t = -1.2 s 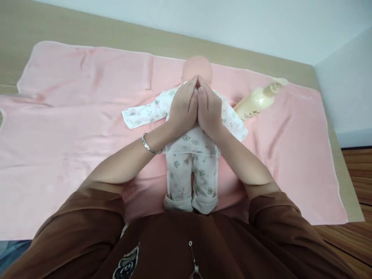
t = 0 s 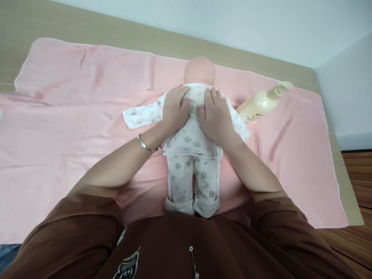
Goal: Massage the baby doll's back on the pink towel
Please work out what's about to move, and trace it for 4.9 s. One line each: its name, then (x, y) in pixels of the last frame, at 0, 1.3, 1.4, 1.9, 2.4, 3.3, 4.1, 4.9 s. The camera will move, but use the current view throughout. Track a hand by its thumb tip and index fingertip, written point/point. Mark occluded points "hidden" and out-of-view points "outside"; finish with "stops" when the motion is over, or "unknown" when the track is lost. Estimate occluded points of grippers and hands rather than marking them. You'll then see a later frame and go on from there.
left hand: (186, 99)/(192, 91) (194, 98)/(192, 91) (195, 99)/(191, 92) (204, 105)/(195, 108) (203, 103)/(197, 103) (197, 99)/(194, 104) unknown
right hand: (199, 108)/(205, 90) (196, 112)/(199, 96) (199, 108)/(199, 94) (202, 100)/(204, 99) (203, 96)/(206, 102) (201, 101)/(203, 96) (198, 105)/(200, 96) (200, 98)/(206, 100)

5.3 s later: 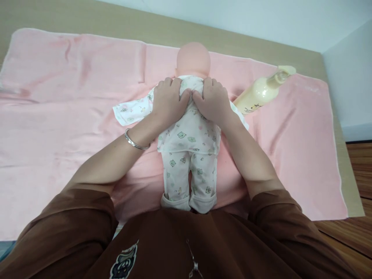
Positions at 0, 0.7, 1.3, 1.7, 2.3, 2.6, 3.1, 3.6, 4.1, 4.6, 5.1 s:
right hand: (194, 90)/(200, 92) (192, 95)/(196, 93) (194, 92)/(201, 93) (191, 95)/(196, 94) (192, 98)/(194, 92) (193, 90)/(199, 90) (192, 97)/(195, 89) (193, 90)/(202, 92) (192, 89)/(201, 91) (193, 89)/(201, 92) (193, 92)/(197, 94)

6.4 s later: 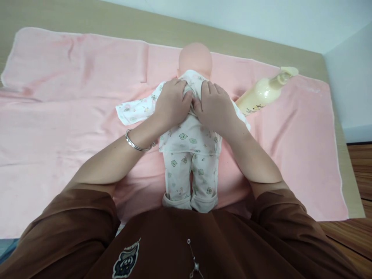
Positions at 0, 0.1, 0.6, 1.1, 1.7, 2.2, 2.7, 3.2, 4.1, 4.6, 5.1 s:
left hand: (190, 90)/(190, 96) (188, 88)/(188, 94) (192, 96)/(192, 88) (191, 84)/(187, 93) (192, 88)/(183, 89) (192, 84)/(184, 84) (194, 98)/(194, 98) (190, 88)/(185, 90) (190, 89)/(188, 90) (191, 97)/(195, 93) (188, 87)/(188, 88)
right hand: (193, 96)/(200, 90) (191, 99)/(198, 91) (196, 89)/(202, 94) (190, 101)/(197, 89) (192, 87)/(203, 91) (192, 87)/(203, 91) (194, 87)/(203, 91) (191, 103)/(195, 89) (198, 98)/(196, 96) (201, 87)/(204, 88) (192, 104)/(198, 85)

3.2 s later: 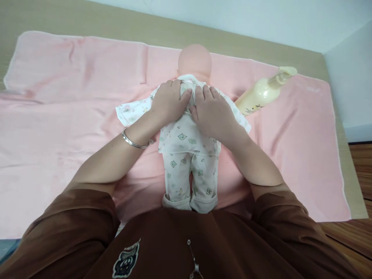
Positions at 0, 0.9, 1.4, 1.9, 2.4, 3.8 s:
left hand: (189, 88)/(184, 91) (189, 90)/(188, 91) (190, 98)/(194, 93) (188, 88)/(187, 89) (192, 98)/(193, 92) (190, 87)/(183, 88)
right hand: (190, 104)/(194, 90) (197, 98)/(196, 97) (200, 88)/(203, 89) (191, 105)/(197, 85) (198, 91)/(203, 84) (195, 94)/(202, 92)

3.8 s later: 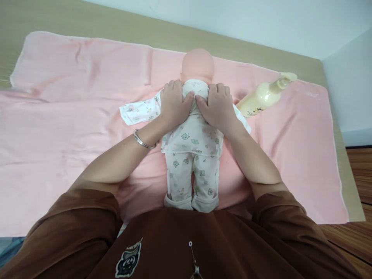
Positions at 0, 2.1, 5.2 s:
right hand: (198, 96)/(205, 94) (217, 104)/(202, 85) (227, 39)/(195, 23)

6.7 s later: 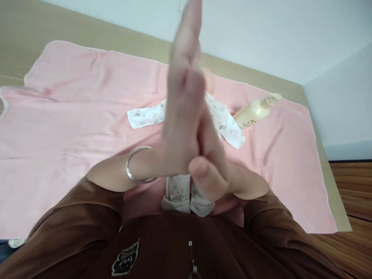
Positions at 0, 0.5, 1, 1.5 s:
left hand: (222, 92)/(228, 35) (204, 93)/(222, 40) (189, 72)/(197, 75) (188, 94)/(191, 95)

